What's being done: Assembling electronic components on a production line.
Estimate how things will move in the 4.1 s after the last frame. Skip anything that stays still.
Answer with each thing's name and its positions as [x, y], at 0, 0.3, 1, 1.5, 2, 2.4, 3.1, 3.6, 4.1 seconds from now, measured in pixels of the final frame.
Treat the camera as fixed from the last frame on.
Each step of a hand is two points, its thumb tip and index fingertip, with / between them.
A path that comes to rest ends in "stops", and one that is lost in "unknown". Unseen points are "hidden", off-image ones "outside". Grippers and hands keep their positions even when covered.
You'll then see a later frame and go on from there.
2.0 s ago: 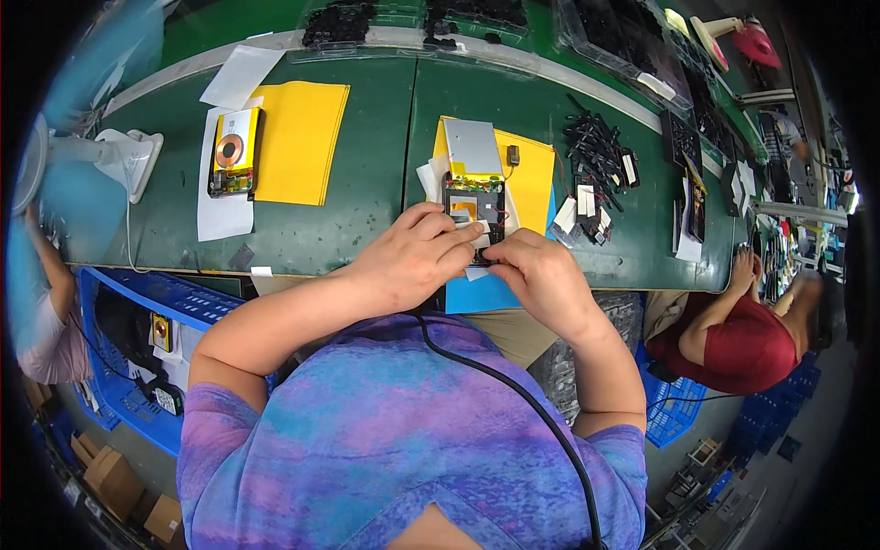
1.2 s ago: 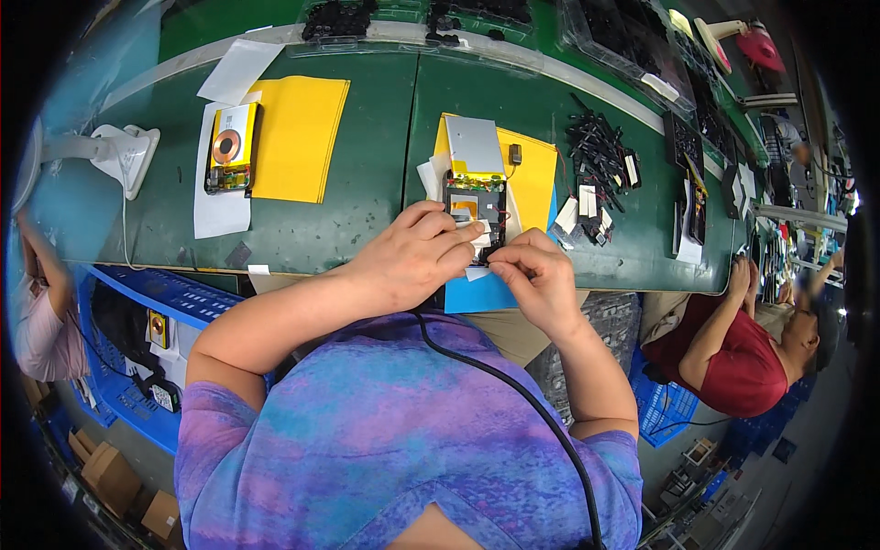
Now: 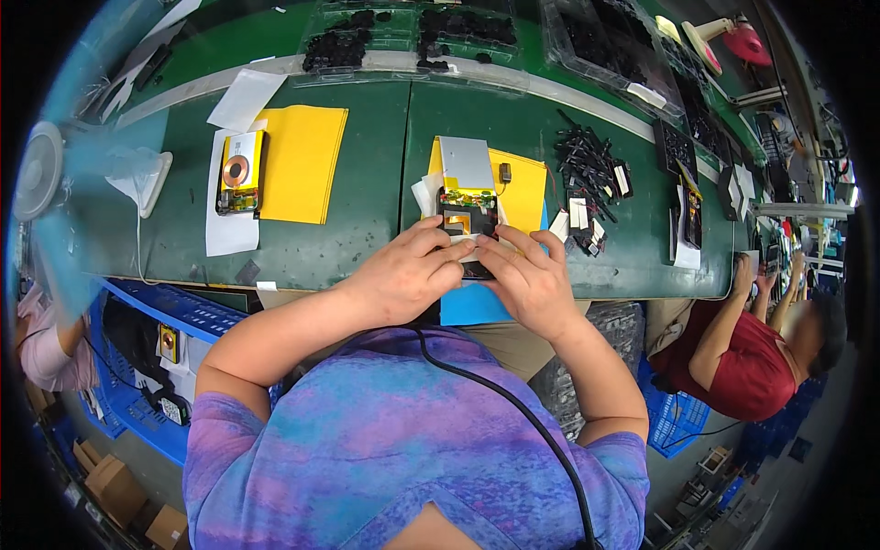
black handheld device with grey flap and circuit board: [467, 228] [464, 225] [477, 203] [472, 215] [657, 193] [717, 217] [700, 233] hidden hidden
black handheld device with white and yellow battery flap: [241, 173] [241, 173] [241, 173] [241, 173] [241, 173] [241, 173] [241, 173] [245, 166] [273, 196]
white paper sheet: [426, 194] [426, 194] [479, 249] [442, 213] [638, 197] [706, 217] hidden hidden hidden
white paper sheet: [230, 227] [230, 227] [230, 227] [230, 227] [230, 227] [230, 227] [230, 227] [230, 227] [394, 201]
yellow padded envelope: [500, 197] [500, 197] [500, 197] [500, 197] [500, 197] [500, 197] [500, 197] [500, 197] [475, 225]
left hand: [446, 283]/[456, 266] [446, 279]/[466, 251] [464, 243]/[473, 216] [469, 275]/[475, 247] [423, 274]/[438, 234] [388, 262]/[394, 225] [309, 201]/[264, 160] [262, 181]/[210, 142] [282, 245]/[255, 145]
right hand: [489, 281]/[484, 259] [486, 279]/[480, 257] [494, 221]/[494, 214] [487, 226]/[499, 192] [668, 211]/[682, 182] [721, 230]/[731, 216] [702, 246]/[708, 238] [707, 240]/[726, 238] [453, 195]/[460, 156]

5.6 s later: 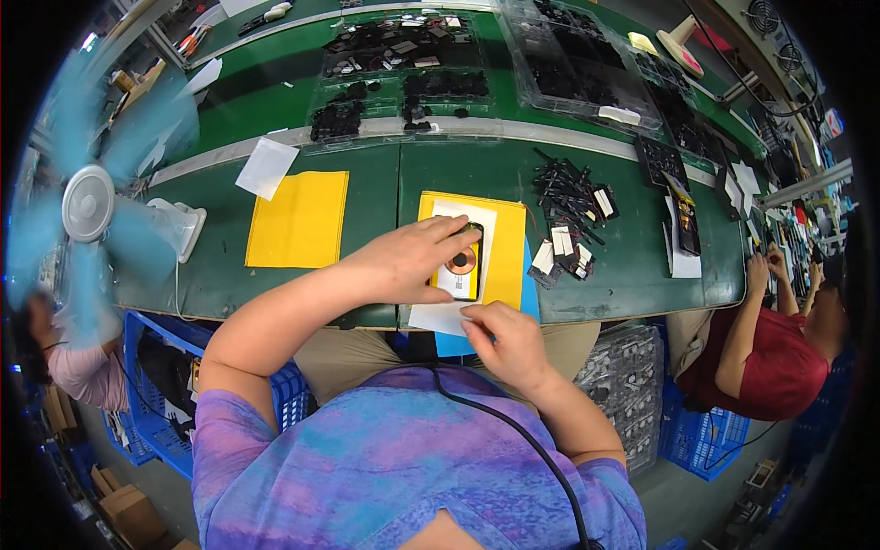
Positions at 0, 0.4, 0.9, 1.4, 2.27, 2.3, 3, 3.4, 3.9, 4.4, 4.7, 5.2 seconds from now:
black handheld device with white and yellow battery flap: [459, 261] [460, 266] [456, 271] [467, 270] [463, 274] [463, 274] [456, 276] stops
white paper sheet: [445, 286] [452, 289] [453, 325] stops
thin black strip: hidden hidden hidden hidden [551, 220] [551, 220] [462, 277] [455, 277] [454, 275] hidden hidden hidden
left hand: [442, 291]/[473, 235] [445, 306]/[477, 238] [450, 205]/[447, 177] [455, 329]/[456, 304] [454, 318]/[468, 267] [455, 317]/[468, 265] [445, 316]/[453, 248] stops
right hand: [468, 325]/[469, 313] [501, 307]/[503, 296] [469, 310]/[474, 300] [575, 200]/[577, 190] [562, 216]/[553, 209] [560, 217]/[550, 211] [478, 282]/[476, 275] [469, 285]/[462, 276] [472, 294]/[464, 282] [462, 316]/[456, 284] [462, 318]/[461, 282] [463, 116]/[467, 108]

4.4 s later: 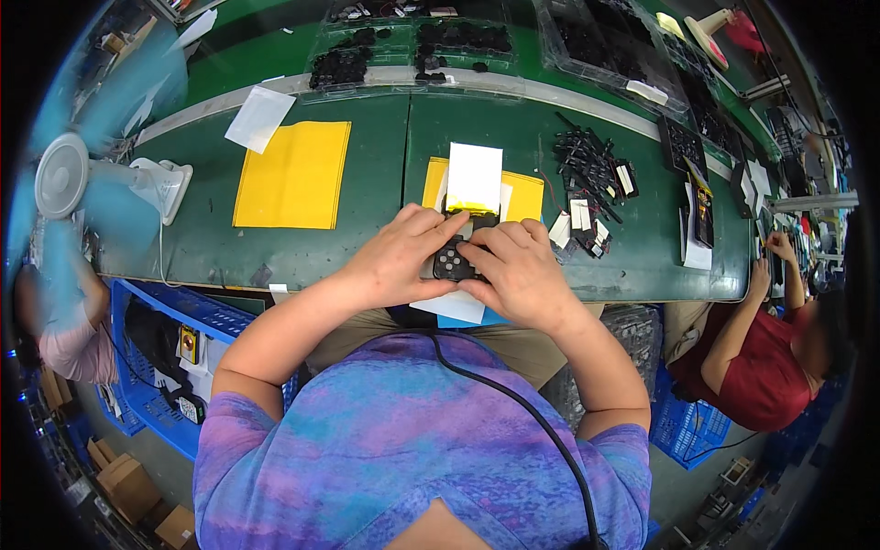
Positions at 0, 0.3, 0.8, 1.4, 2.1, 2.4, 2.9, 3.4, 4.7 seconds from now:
small black rubber button pad: hidden hidden hidden [511, 153] [479, 263] [477, 265] [472, 262] [472, 262] hidden
small black rubber button pad: hidden hidden hidden hidden hidden hidden hidden [380, 61] [449, 261]
right hand: [469, 288]/[465, 253] [469, 289]/[471, 251] [480, 71]/[484, 64] [520, 151]/[508, 152] [488, 284]/[484, 268] [486, 300]/[478, 269] [443, 127]/[441, 119] [379, 67]/[384, 58] [479, 264]/[463, 259]

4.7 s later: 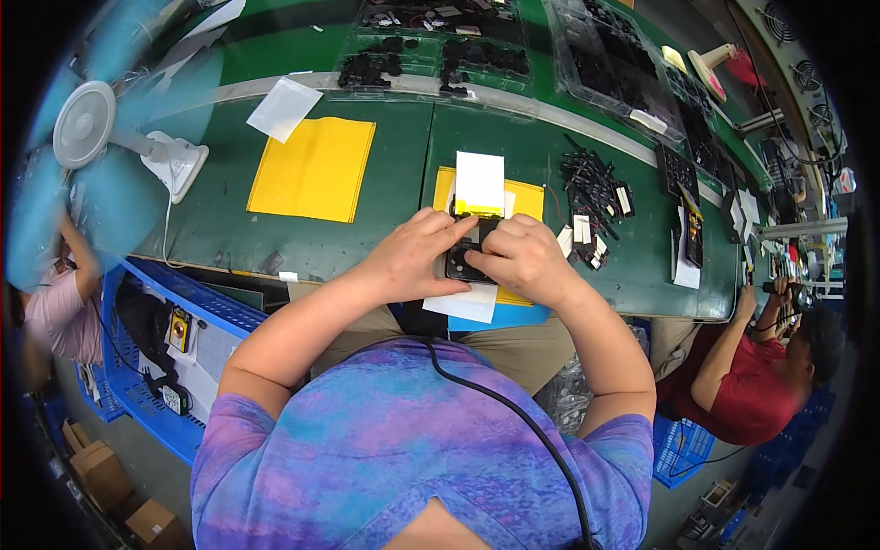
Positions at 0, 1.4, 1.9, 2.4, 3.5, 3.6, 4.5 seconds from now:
black handheld device with white and yellow battery flap: [474, 249] [471, 248] [475, 245] [483, 228] [483, 228] [483, 228] [461, 246]
white paper sheet: [465, 300] [465, 300] [465, 300] [465, 300] [465, 300] [465, 300] [448, 281]
black and white circuit board with wire: hidden hidden [595, 255] [537, 259] [460, 261] [459, 274] [359, 216]
left hand: [460, 290]/[474, 220] [455, 285]/[473, 222] [450, 298]/[473, 259] [515, 282]/[523, 225] [435, 269]/[478, 225] [438, 277]/[486, 244] [376, 209]/[386, 207]
right hand: [487, 268]/[474, 261] [479, 288]/[481, 246] [611, 265]/[613, 268] [609, 261]/[601, 255] [490, 262]/[495, 242] [475, 267]/[479, 245] [493, 282]/[480, 271]

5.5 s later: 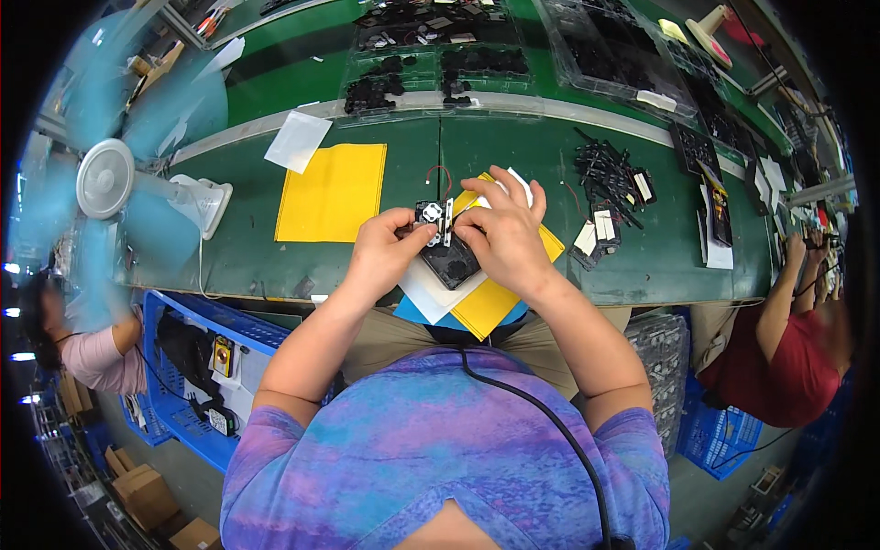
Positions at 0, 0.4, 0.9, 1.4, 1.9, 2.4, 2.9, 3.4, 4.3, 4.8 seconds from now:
black and white circuit board with wire: [433, 223] [435, 224] [434, 227] [434, 229] [431, 228] [432, 228] [432, 227] [432, 228] [435, 232] [462, 251]
left hand: [431, 230]/[428, 232] [434, 233]/[429, 236] [431, 235]/[428, 236] [431, 237]/[429, 237] [429, 235]/[424, 239] [433, 234]/[428, 235] [431, 235]/[427, 236] [432, 235]/[428, 236] [443, 238]/[427, 243] [451, 260]/[457, 245]
right hand: [463, 230]/[464, 230] [462, 227]/[465, 231] [459, 230]/[462, 232] [454, 232]/[458, 232] [457, 231]/[460, 226] [455, 232]/[458, 228] [454, 230]/[456, 227] [455, 230]/[455, 228] [463, 234]/[458, 232] [462, 268]/[476, 240]

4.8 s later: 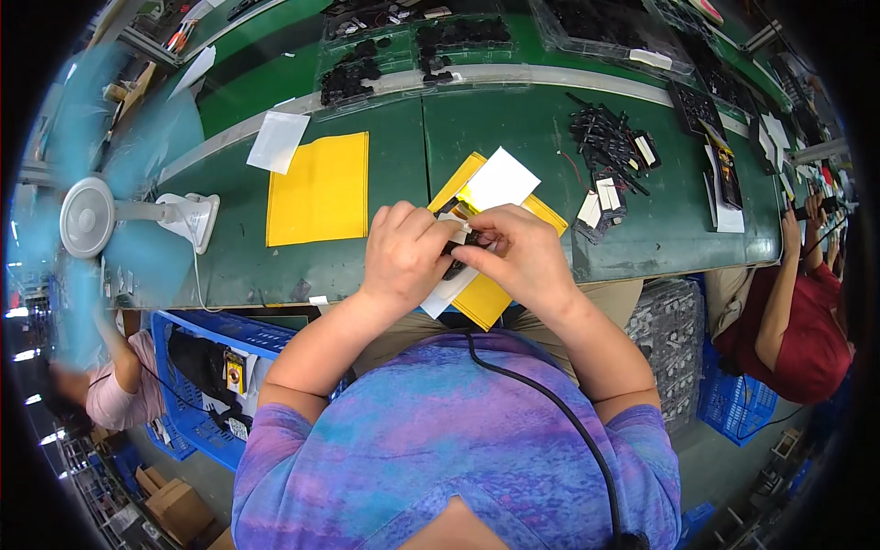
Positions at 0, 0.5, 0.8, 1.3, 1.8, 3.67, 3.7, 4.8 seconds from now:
black handheld device with white and yellow battery flap: [462, 239] [462, 239] [462, 239] [476, 247] [487, 250] stops
white paper sheet: [443, 290] [443, 290] [443, 290] [455, 292] [472, 299] [480, 300] stops
black and white circuit board with wire: [458, 236] [464, 255] [464, 247] [478, 256] [486, 258] [490, 257] [490, 256] [486, 265]
left hand: [447, 247]/[452, 230] [446, 270]/[457, 239] [444, 248]/[448, 226] [442, 278]/[440, 257] [459, 284]/[451, 260] [471, 289]/[481, 265] [471, 289]/[480, 266] [466, 289]/[481, 248]
right hand: [458, 255]/[472, 223] [482, 275]/[483, 239] [485, 278]/[486, 242] [503, 289]/[503, 256] [515, 286]/[510, 255] [519, 263]/[513, 244] [518, 262]/[513, 244] [510, 293]/[510, 263]

